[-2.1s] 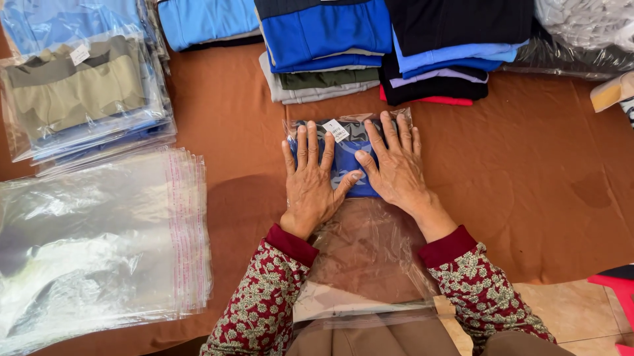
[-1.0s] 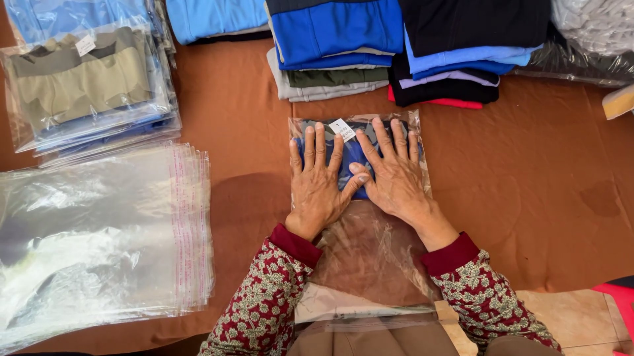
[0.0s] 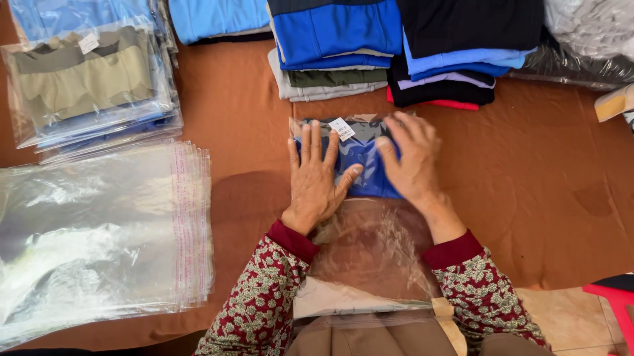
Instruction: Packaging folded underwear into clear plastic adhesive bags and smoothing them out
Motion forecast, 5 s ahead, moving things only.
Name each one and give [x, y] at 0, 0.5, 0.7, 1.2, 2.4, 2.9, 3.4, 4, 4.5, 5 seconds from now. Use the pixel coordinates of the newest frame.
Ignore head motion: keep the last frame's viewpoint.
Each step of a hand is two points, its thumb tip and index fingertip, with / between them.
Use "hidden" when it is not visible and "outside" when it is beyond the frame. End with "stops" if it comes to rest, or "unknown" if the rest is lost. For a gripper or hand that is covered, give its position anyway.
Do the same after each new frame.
left hand: [363, 167]/[334, 132] [297, 125]/[287, 116] [297, 121]/[290, 120] [292, 121]/[291, 121] [379, 178]/[349, 139] [377, 176]/[349, 138] [376, 176]/[348, 139] [374, 175]/[346, 138] [374, 168]/[346, 131] [366, 146]/[338, 110]
right hand: [379, 140]/[384, 119] [417, 127]/[420, 126] [415, 130]/[417, 129] [421, 125]/[422, 125] [362, 160]/[367, 128] [360, 162]/[365, 128] [359, 162]/[365, 130] [358, 162]/[363, 128] [358, 153]/[363, 122] [362, 142]/[365, 112]

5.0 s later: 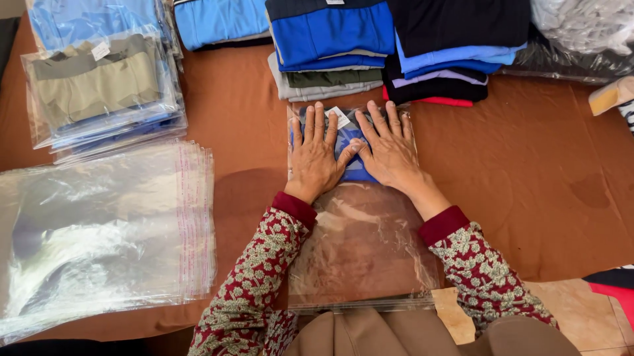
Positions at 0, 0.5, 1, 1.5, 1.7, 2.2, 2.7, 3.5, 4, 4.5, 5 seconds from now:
clear plastic bag with blue underwear: [356, 171] [354, 174] [351, 176] [349, 174] [351, 177] [347, 191] [347, 186] [348, 188] [347, 186] [351, 194] [351, 194]
left hand: [359, 146]/[332, 112] [358, 149]/[331, 116] [347, 203]/[319, 159] unknown
right hand: [356, 143]/[359, 113] [356, 145]/[358, 116] [376, 187]/[379, 154] [374, 186]/[377, 153] [375, 189]/[378, 156] [369, 181]/[371, 146] [353, 168]/[358, 137] [358, 192]/[360, 157] [360, 198]/[362, 161] [440, 212]/[439, 203] [423, 210]/[426, 206]

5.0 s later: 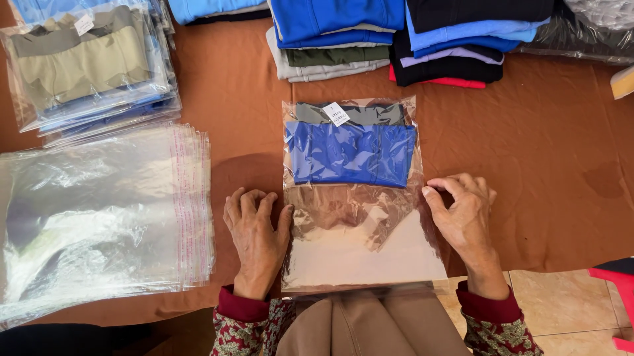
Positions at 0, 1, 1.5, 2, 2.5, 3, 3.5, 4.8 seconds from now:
left hand: [292, 206]/[276, 198] [298, 202]/[287, 198] [292, 199]/[290, 195] [291, 215]/[276, 191] [291, 217]/[274, 194] [294, 212]/[294, 207] [288, 197]/[287, 192] [280, 205]/[274, 189]
right hand: [425, 191]/[428, 187] [417, 187]/[419, 186] [421, 190]/[426, 184] [418, 190]/[420, 187] [425, 189]/[421, 188] [418, 192]/[417, 169] [438, 184]/[436, 160] [456, 180]/[468, 154]

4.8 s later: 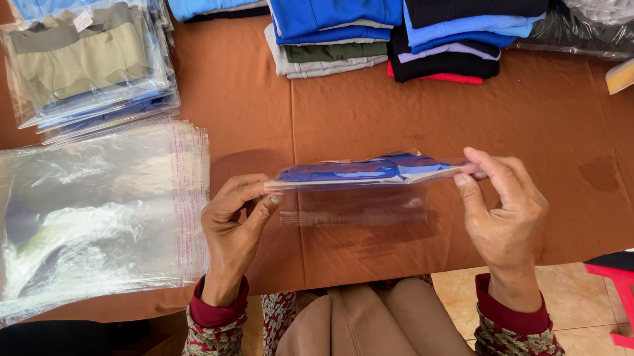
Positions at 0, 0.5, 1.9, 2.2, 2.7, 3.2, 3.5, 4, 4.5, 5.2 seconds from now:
clear plastic bag with blue underwear: [361, 176] [359, 178] [346, 154] [347, 154] [348, 156] [348, 156] [346, 154] [348, 153] [351, 153] [356, 157]
left hand: [281, 201]/[275, 185] [272, 191]/[267, 178] [335, 190]/[304, 146] [351, 173]/[319, 131] [352, 177]/[319, 134] [350, 176]/[317, 134] [351, 176]/[314, 134] [351, 176]/[313, 136] stops
right hand: [457, 176]/[470, 150] [461, 172]/[463, 161] [393, 166]/[392, 138] [363, 164]/[366, 126] [362, 169]/[364, 131] [393, 139]/[403, 109] [393, 140]/[406, 119] [399, 138]/[401, 117] [406, 136]/[407, 115] [413, 137]/[421, 109]

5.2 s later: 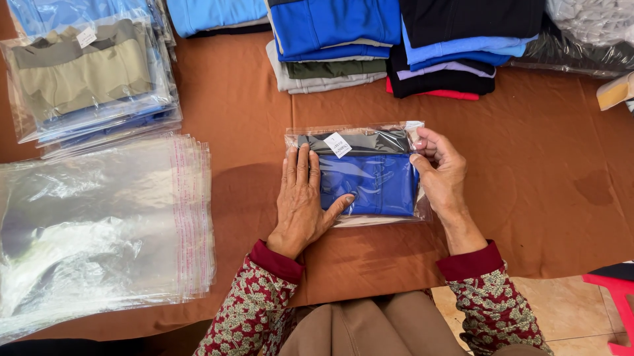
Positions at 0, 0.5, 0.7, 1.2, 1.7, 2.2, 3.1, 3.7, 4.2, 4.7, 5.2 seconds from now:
left hand: [355, 198]/[315, 153] [355, 199]/[315, 153] [343, 183]/[307, 145] [297, 152]/[293, 122] [295, 144]/[289, 124] [294, 143]/[293, 141] [291, 152]/[283, 138] [288, 145]/[280, 127] [303, 138]/[274, 110] [375, 193]/[343, 147] [374, 192]/[342, 147]
right hand: [412, 156]/[420, 129] [415, 153]/[431, 123] [413, 154]/[427, 126] [410, 155]/[422, 128] [409, 154]/[418, 129] [411, 133]/[412, 130] [413, 132]/[416, 114] [412, 136]/[419, 115] [408, 132]/[420, 107] [348, 185]/[349, 149] [347, 186]/[347, 148]

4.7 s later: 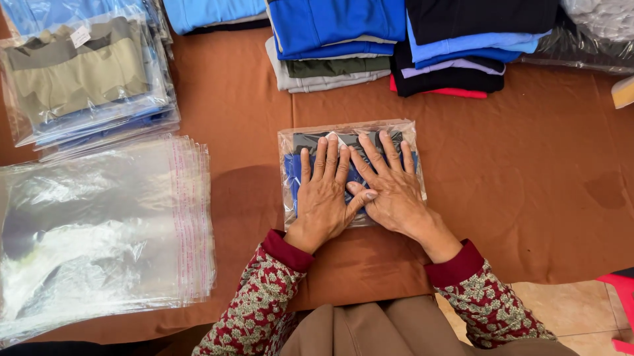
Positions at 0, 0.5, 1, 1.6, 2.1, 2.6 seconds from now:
left hand: [378, 196]/[345, 148] [377, 195]/[344, 147] [376, 194]/[344, 147] [351, 175]/[316, 138] stops
right hand: [349, 187]/[351, 149] [349, 188]/[350, 148] [348, 186]/[350, 148] [372, 172]/[381, 136] stops

